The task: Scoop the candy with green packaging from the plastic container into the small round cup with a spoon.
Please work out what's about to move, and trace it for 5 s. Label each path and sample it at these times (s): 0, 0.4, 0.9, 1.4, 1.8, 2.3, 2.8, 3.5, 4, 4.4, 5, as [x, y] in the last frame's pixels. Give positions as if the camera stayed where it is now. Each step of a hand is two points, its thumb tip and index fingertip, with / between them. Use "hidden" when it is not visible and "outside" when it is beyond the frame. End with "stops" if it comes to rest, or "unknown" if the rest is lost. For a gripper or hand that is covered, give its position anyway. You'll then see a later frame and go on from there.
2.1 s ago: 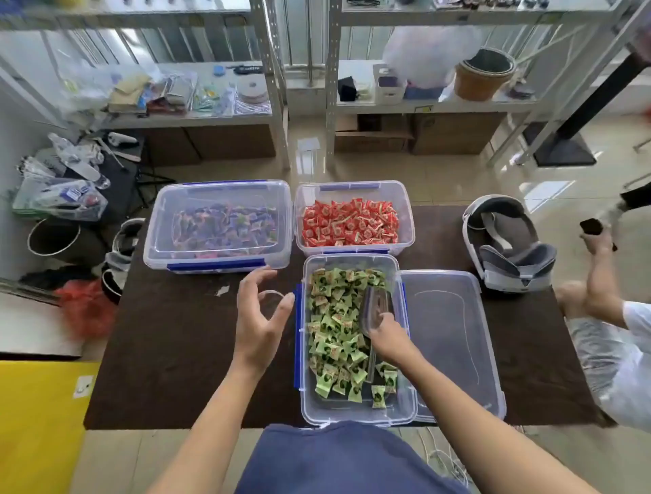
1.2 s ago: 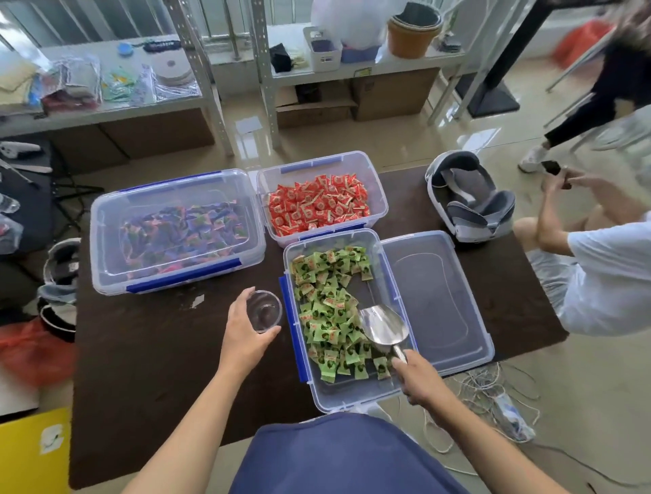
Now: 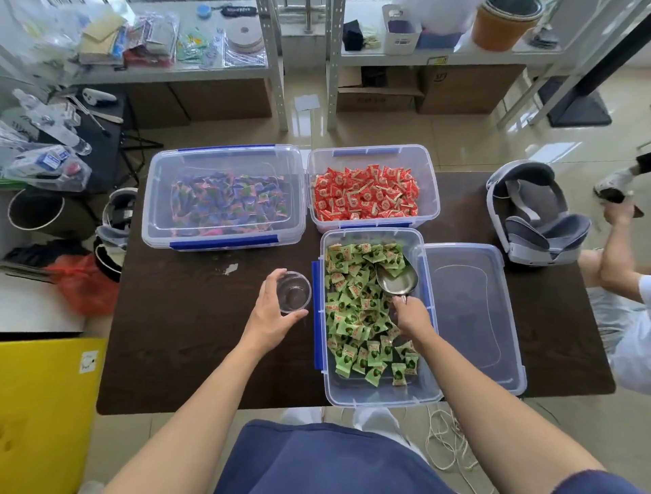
metal scoop: [397, 279] [399, 289] [378, 294] [345, 294] [350, 287] [415, 364] [389, 343] [389, 290] [389, 286] [387, 295] [346, 311]
small clear round cup: [292, 292] [292, 292] [306, 287] [307, 286] [304, 284] [293, 297] [294, 306] [294, 306] [294, 305] [293, 305] [304, 292]
scoopful of green candies: [393, 264] [393, 269] [360, 269] [326, 286] [299, 288] [294, 305] [297, 309] [298, 309] [298, 309] [299, 308] hidden
scoopful of green candies: hidden hidden hidden hidden hidden hidden hidden [390, 264] [389, 264] [380, 265] [323, 289]
left hand: [306, 314]/[287, 273] [309, 313]/[286, 276] [321, 308]/[300, 265] [322, 302]/[300, 261] [320, 303]/[294, 262] [311, 316]/[283, 279] [311, 324]/[288, 288] [312, 325]/[288, 287] [313, 325]/[286, 286] [313, 326]/[285, 289] [318, 313]/[296, 269]
right hand: [396, 299]/[392, 313] [399, 312]/[399, 329] [391, 321]/[397, 333] [374, 308]/[386, 317] [390, 299]/[394, 306] [440, 382]/[444, 394] [397, 364]/[391, 378] [386, 307]/[374, 312] [385, 306]/[381, 314] [388, 324]/[385, 333] [370, 337]/[370, 348]

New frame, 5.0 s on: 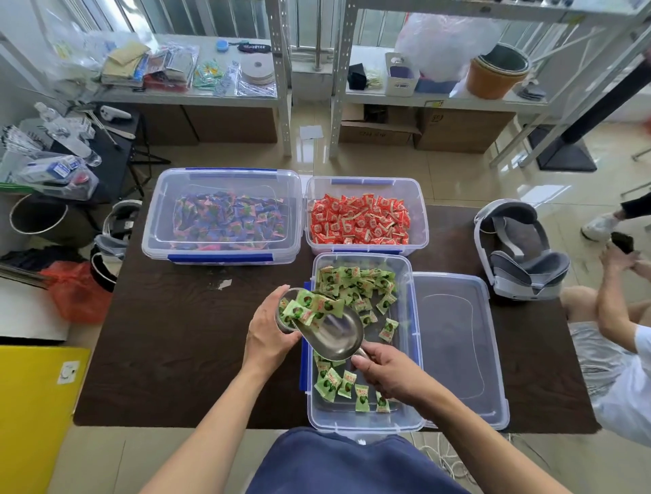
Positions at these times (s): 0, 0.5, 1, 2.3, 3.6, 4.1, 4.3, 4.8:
metal scoop: [333, 331] [328, 325] [321, 321] [344, 378] [363, 347] [325, 335] [317, 329] [341, 317]
small clear round cup: [294, 311] [293, 315] [290, 316] [281, 326] [282, 326] [289, 327] [288, 324] [284, 320]
scoopful of green candies: [311, 308] [298, 317] [287, 316] hidden hidden hidden hidden hidden
scoopful of green candies: hidden hidden hidden [321, 373] [341, 329] [297, 326] [287, 326] [283, 321]
left hand: [306, 331]/[287, 288] [309, 334]/[288, 290] [303, 340]/[285, 293] [297, 349]/[275, 311] [294, 350]/[276, 305] [300, 346]/[286, 300] [303, 345]/[284, 300] [299, 344]/[274, 299]
right hand: [354, 357]/[353, 369] [354, 345]/[362, 349] [363, 337]/[356, 336] [364, 385]/[379, 405] [384, 369]/[390, 386] [345, 344]/[359, 356] [342, 340]/[349, 346] [368, 332]/[380, 352]

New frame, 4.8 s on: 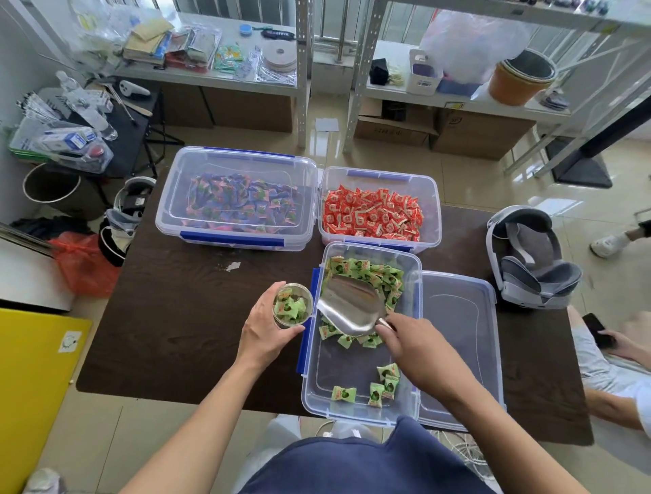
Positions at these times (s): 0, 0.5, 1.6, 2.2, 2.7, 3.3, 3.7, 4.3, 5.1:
metal scoop: [352, 306] [365, 383] [368, 323] [337, 320] [328, 306] [383, 381] [387, 331] [385, 305] [371, 324]
scoopful of green candies: hidden hidden [364, 299] [314, 300] [295, 305] hidden hidden hidden hidden
scoopful of green candies: hidden hidden hidden hidden hidden hidden hidden [396, 291] [363, 299]
right hand: [378, 322]/[388, 344] [380, 403]/[373, 417] [373, 353]/[371, 362] [362, 341]/[368, 356] [350, 315]/[357, 319] [391, 402]/[386, 414] [381, 354]/[373, 360] [386, 324]/[374, 330] [383, 355]/[386, 369]

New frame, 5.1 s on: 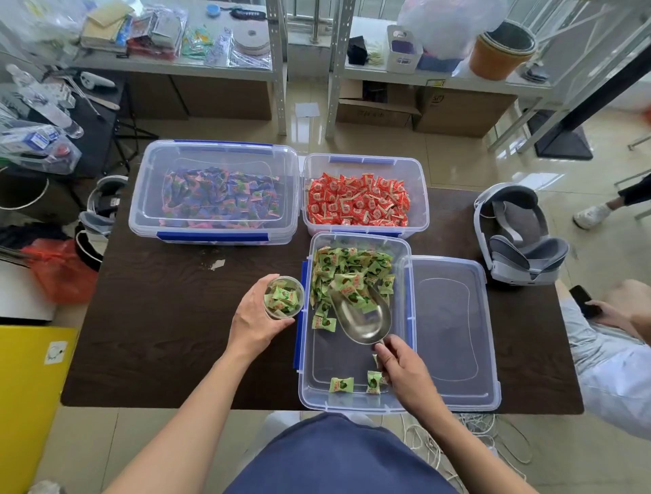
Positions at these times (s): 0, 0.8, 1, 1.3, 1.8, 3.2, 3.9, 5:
metal scoop: [362, 315] [302, 305] [313, 303] [398, 332] [340, 343] [362, 326] [333, 307] [331, 285]
scoopful of green candies: [353, 290] [279, 302] [279, 302] hidden hidden hidden hidden hidden
scoopful of green candies: hidden hidden hidden hidden hidden [354, 308] [316, 291] [281, 296]
right hand: [376, 345]/[380, 360] [324, 310]/[332, 314] [333, 309]/[346, 318] [416, 340]/[429, 361] [361, 358]/[367, 375] [379, 353]/[383, 367] [358, 325]/[359, 340] [358, 298]/[368, 308]

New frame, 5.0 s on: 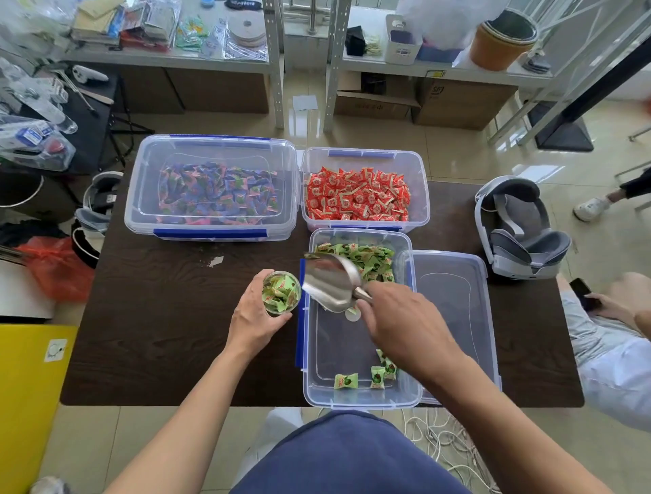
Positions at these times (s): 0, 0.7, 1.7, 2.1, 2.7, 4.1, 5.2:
metal scoop: [332, 282] [390, 324] [383, 286] [386, 300] [325, 312] [366, 293] [369, 321]
scoopful of green candies: hidden hidden [384, 272] [385, 281] [304, 293] hidden hidden
left hand: [290, 317]/[274, 273] [289, 317]/[271, 275] [289, 319]/[274, 277] [290, 318]/[273, 276] [292, 318]/[268, 266] [286, 328]/[286, 290] [285, 310]/[287, 288]
right hand: [359, 295]/[370, 305] [386, 345]/[383, 351] [382, 311]/[376, 315] [387, 328]/[380, 337] [353, 336]/[350, 346] [392, 304]/[408, 320] [380, 346]/[380, 361]

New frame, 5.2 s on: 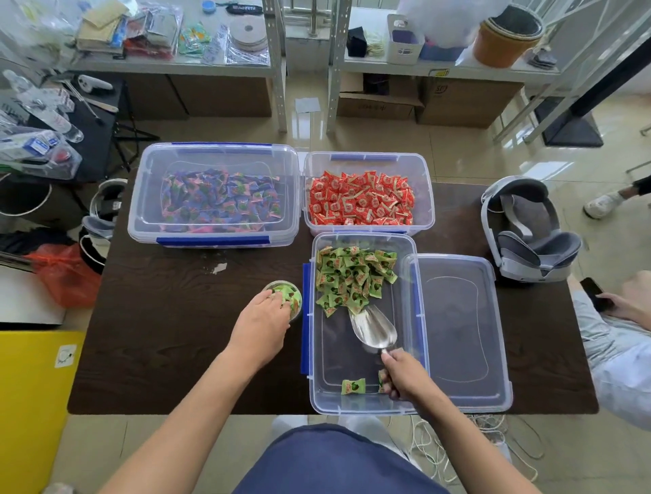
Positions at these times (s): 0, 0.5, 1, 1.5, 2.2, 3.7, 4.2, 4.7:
metal scoop: [373, 328] [361, 300] [366, 292] [356, 293] [367, 299] [308, 303] [336, 290] [372, 357]
scoopful of green candies: hidden [358, 281] [361, 280] [346, 283] [355, 285] [286, 300] [281, 298] hidden
left hand: [289, 318]/[290, 295] [297, 328]/[258, 285] [298, 319]/[268, 282] [297, 320]/[269, 281] [298, 321]/[269, 281] [273, 337]/[282, 300] [265, 344]/[282, 308] [267, 336]/[277, 300]
right hand: [386, 353]/[385, 368] [369, 327]/[362, 334] [375, 316]/[371, 325] [368, 311]/[361, 323] [382, 322]/[380, 337] [338, 311]/[335, 314] [362, 296]/[372, 309] [396, 369]/[407, 391]

